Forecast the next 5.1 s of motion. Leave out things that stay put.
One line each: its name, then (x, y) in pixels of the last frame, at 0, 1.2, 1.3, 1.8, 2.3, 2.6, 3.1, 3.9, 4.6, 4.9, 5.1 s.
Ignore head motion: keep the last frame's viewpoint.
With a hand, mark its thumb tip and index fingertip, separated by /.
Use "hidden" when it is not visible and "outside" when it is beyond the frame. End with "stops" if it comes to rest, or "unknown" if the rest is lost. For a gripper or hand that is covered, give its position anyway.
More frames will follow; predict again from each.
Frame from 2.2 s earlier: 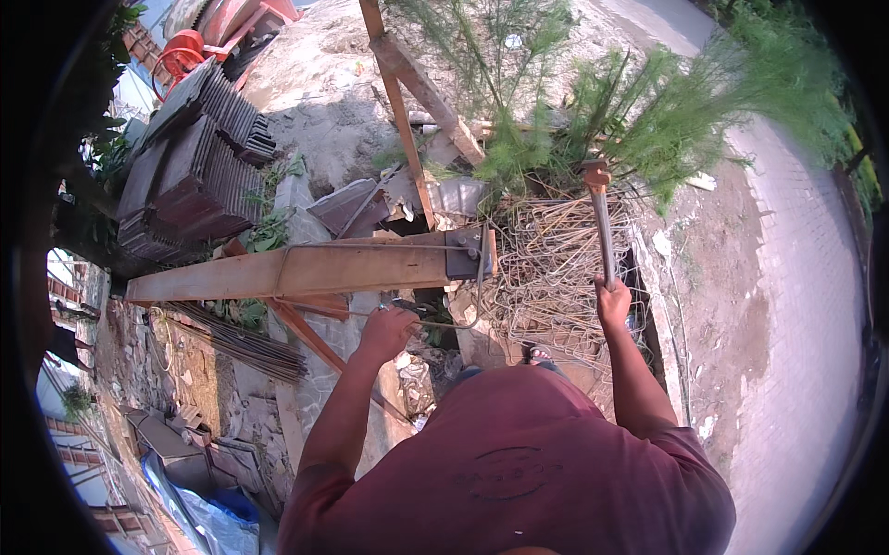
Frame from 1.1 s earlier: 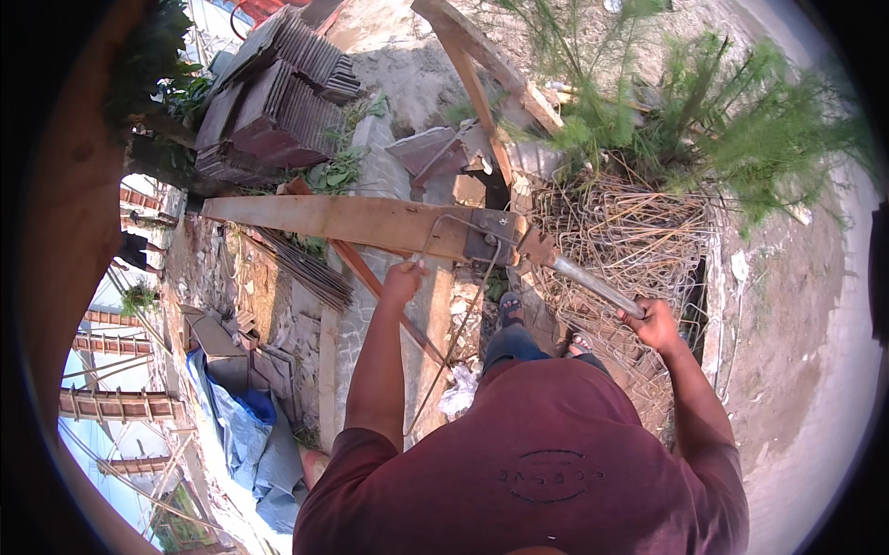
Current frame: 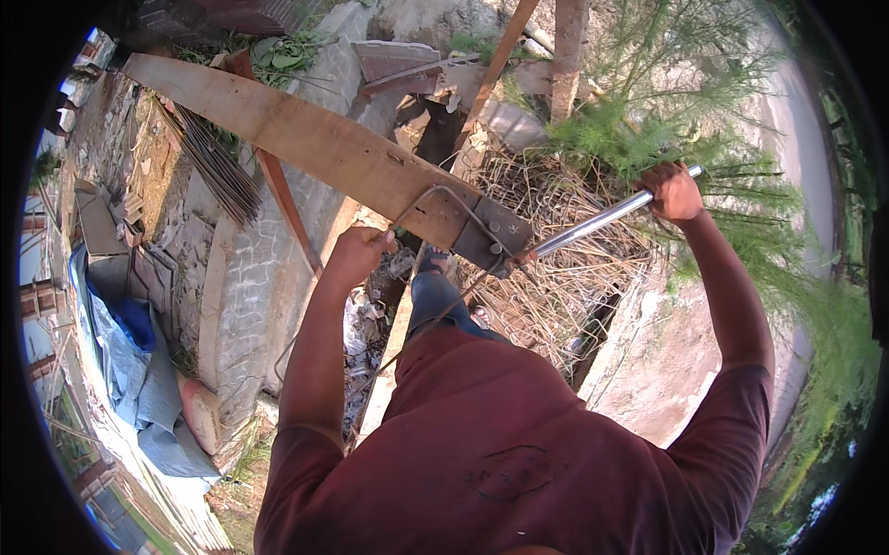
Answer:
silver rebar bending wrench: (597, 222) (560, 292) (570, 298) (572, 312) (547, 409) (563, 404) (587, 397) (446, 330) (268, 121) (284, 118) (284, 117)
thin steel rebar rod: (489, 266) (475, 232) (477, 238) (480, 240) (408, 329) (437, 357) (620, 226) hidden hidden hidden hidden
left hand: (390, 235)/(388, 248) (394, 208)/(390, 219) (401, 204)/(397, 214) (403, 203)/(398, 219) (374, 356)/(373, 351) (400, 364)/(398, 358) (573, 242)/(564, 230) (353, 403)/(352, 404) (331, 322)/(328, 320) (301, 277)/(304, 281) (263, 217)/(265, 222)
right hand: (645, 191)/(644, 183) (588, 347)/(605, 353) (594, 355)/(612, 360) (564, 382)/(574, 390) (535, 436)/(540, 437) (498, 479)/(499, 479) (568, 421)/(567, 428) (485, 360)/(500, 352) (289, 132)/(305, 99) (301, 131)/(313, 98) (298, 132)/(309, 99)

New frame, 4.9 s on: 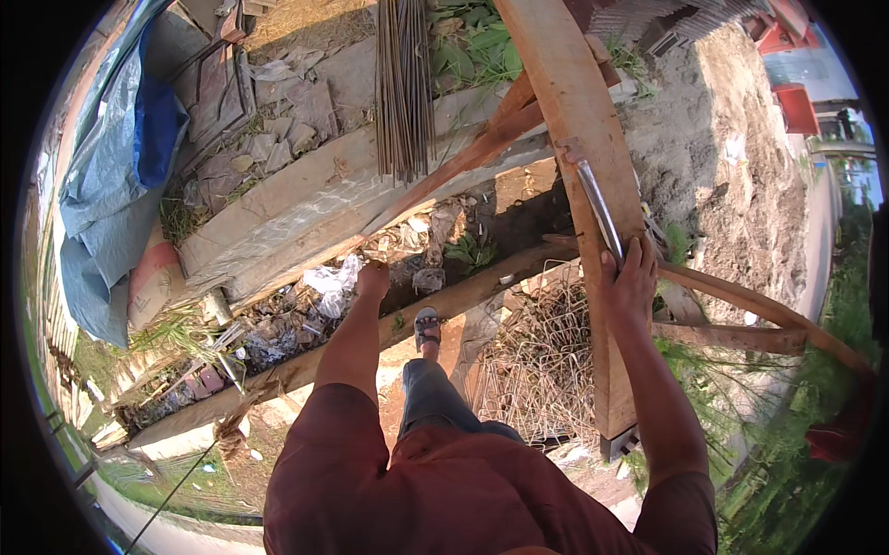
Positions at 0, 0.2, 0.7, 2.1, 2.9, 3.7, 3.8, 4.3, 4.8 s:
silver rebar bending wrench: (599, 208) (600, 208) (602, 219) (581, 189) hidden (490, 400) (488, 400) (447, 431) (440, 417)
thin steel rebar rod: hidden hidden hidden (397, 162) (407, 186) (385, 312) (385, 314) (330, 386) (325, 405)
left hand: (385, 265)/(381, 266) (407, 180)/(400, 183) (408, 158)/(405, 160) (433, 273)/(456, 277) (410, 306)/(413, 307) (346, 429)/(350, 428) (343, 432)/(347, 432) (306, 476)/(305, 471) (308, 483)/(313, 482)
right hand: (611, 255)/(639, 239) (613, 260)/(641, 242) (610, 267)/(640, 250) (591, 227)/(605, 229) (546, 436)/(548, 431) (494, 421)/(496, 416) (493, 418)/(495, 413) (451, 449)/(462, 449) (457, 441)/(455, 434)

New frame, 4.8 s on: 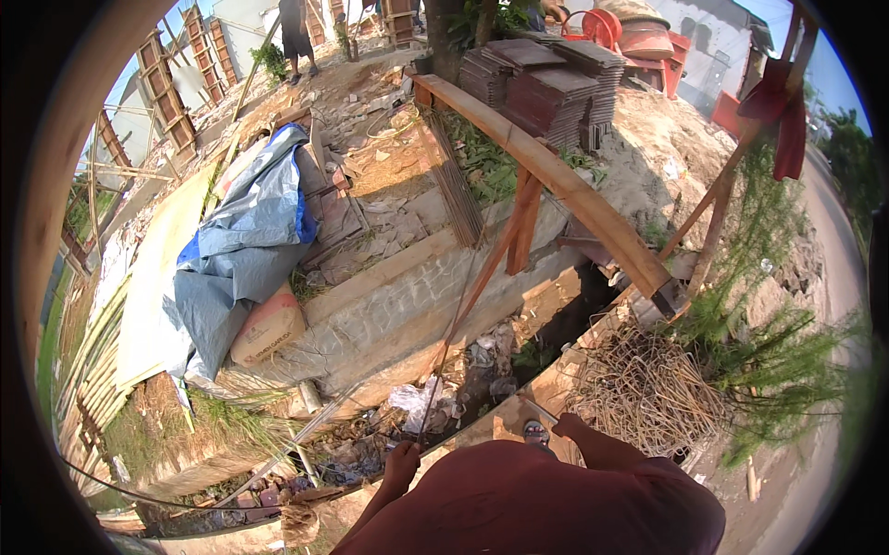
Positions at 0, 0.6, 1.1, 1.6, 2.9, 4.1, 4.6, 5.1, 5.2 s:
silver rebar bending wrench: (542, 412) (550, 418) (557, 424) (560, 431) (545, 298) (527, 252) (542, 234) (526, 227) (543, 228)
thin steel rebar rod: (454, 316) (463, 306) (469, 306) (469, 308) (474, 291) (466, 298) (490, 311) (486, 298) (494, 293)
left hand: (416, 445)/(420, 453) (452, 353)/(457, 369) (469, 336)/(480, 356) (457, 370)/(472, 382) (437, 410)/(439, 418) (475, 443)/(474, 447) (474, 408)/(470, 411) (467, 414)/(460, 419) (473, 402)/(467, 406)
right hand: (564, 433)/(560, 431) (582, 460)/(588, 463) (570, 443)/(582, 453) (571, 454)/(578, 453) (562, 327)/(572, 329) (549, 263)/(556, 264) (566, 250)/(569, 250) (560, 244)/(560, 237) (572, 243)/(573, 241)

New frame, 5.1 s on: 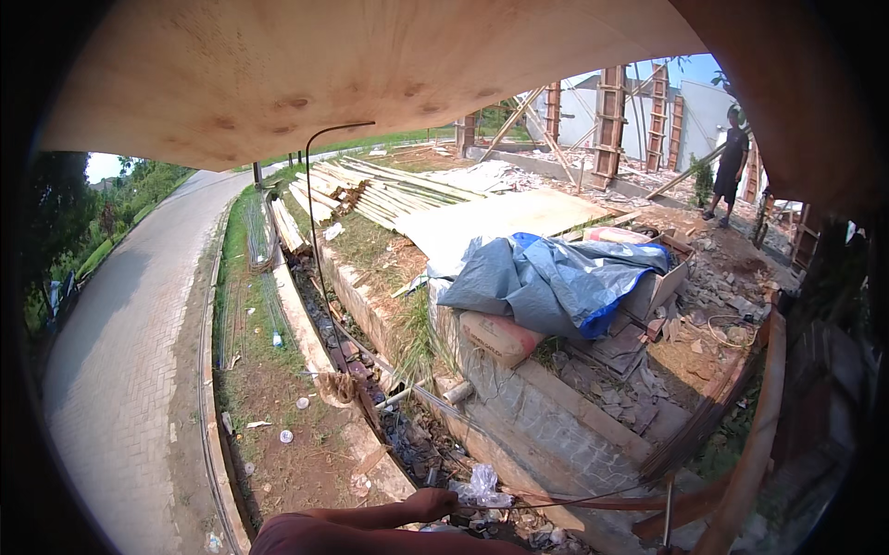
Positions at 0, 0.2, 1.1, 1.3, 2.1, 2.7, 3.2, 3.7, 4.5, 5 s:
silver rebar bending wrench: (668, 511) (672, 526) (655, 548) (648, 553) (696, 505) (676, 500) (690, 502) (624, 530) outside hidden
thin steel rebar rod: (576, 501) (582, 506) (635, 489) (634, 489) (618, 486) (605, 486) (607, 474) (666, 438) outside hidden
left hand: (455, 508)/(451, 505) (467, 510)/(463, 507) (514, 507)/(502, 513) (509, 511)/(500, 519) (459, 493)/(442, 495) (448, 525)/(432, 530) (438, 484)/(424, 485) (538, 493)/(524, 498) outside unknown
right hand: (659, 550)/(669, 546) outside outside outside (690, 531)/(691, 536) (671, 524)/(672, 532) (692, 520)/(694, 528) (593, 531)/(587, 536) outside unknown

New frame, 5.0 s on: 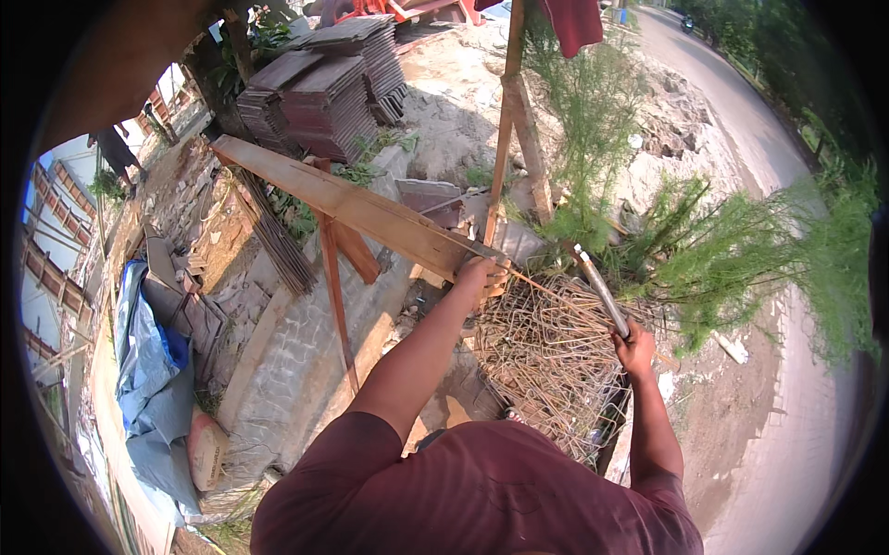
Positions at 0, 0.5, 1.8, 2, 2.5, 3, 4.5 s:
silver rebar bending wrench: (601, 291) (623, 315) (664, 348) (666, 355) (633, 310) (572, 292) (557, 273)
thin steel rebar rod: (465, 246) (442, 251) (463, 265) (467, 268) (470, 278) (475, 279) (481, 281)
left hand: (492, 261)/(499, 264) (443, 267)/(436, 267) (419, 231)/(398, 222) (419, 230)/(398, 222) (414, 229)/(395, 221) (416, 233)/(396, 224) (421, 227)/(398, 218)
right hand: (611, 332)/(623, 331) (631, 352)/(642, 356) (661, 383)/(668, 389) (660, 385)/(668, 391) (659, 330)/(667, 328) (604, 297)/(606, 289) (580, 264)/(580, 262)

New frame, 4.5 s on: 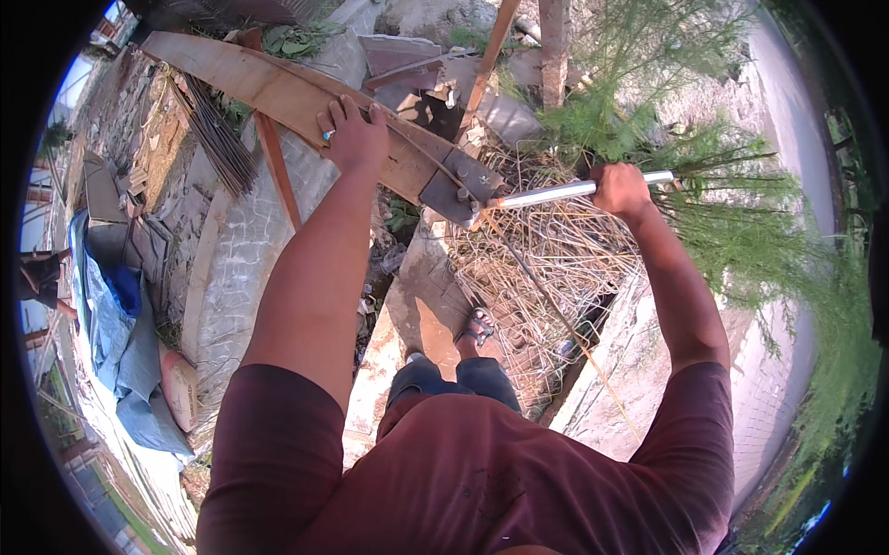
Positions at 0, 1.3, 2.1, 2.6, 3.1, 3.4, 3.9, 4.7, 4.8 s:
silver rebar bending wrench: (567, 191) (570, 243) (538, 287) (486, 288) (522, 262) (578, 132) (488, 57) (534, 179) (531, 172)
thin steel rebar rod: (461, 187) (448, 274) (454, 212) (436, 209) (444, 213) (406, 107) (301, 108) (388, 190) (378, 178)
left hand: (377, 109)/(344, 97) (365, 437)/(366, 449) (307, 424)/(305, 428) (252, 366)/(253, 375) (337, 339)/(335, 339) (306, 361)/(304, 362) (304, 363)/(315, 379) (291, 299)/(291, 307) (285, 273)/(283, 276)
right hand: (601, 189)/(601, 185) (575, 262)/(591, 259) (573, 335)/(568, 356) (503, 361)/(496, 384) (541, 330)/(553, 330) (557, 240)/(570, 235) (545, 173)/(565, 180) (538, 255)/(553, 261) (530, 250)/(546, 260)

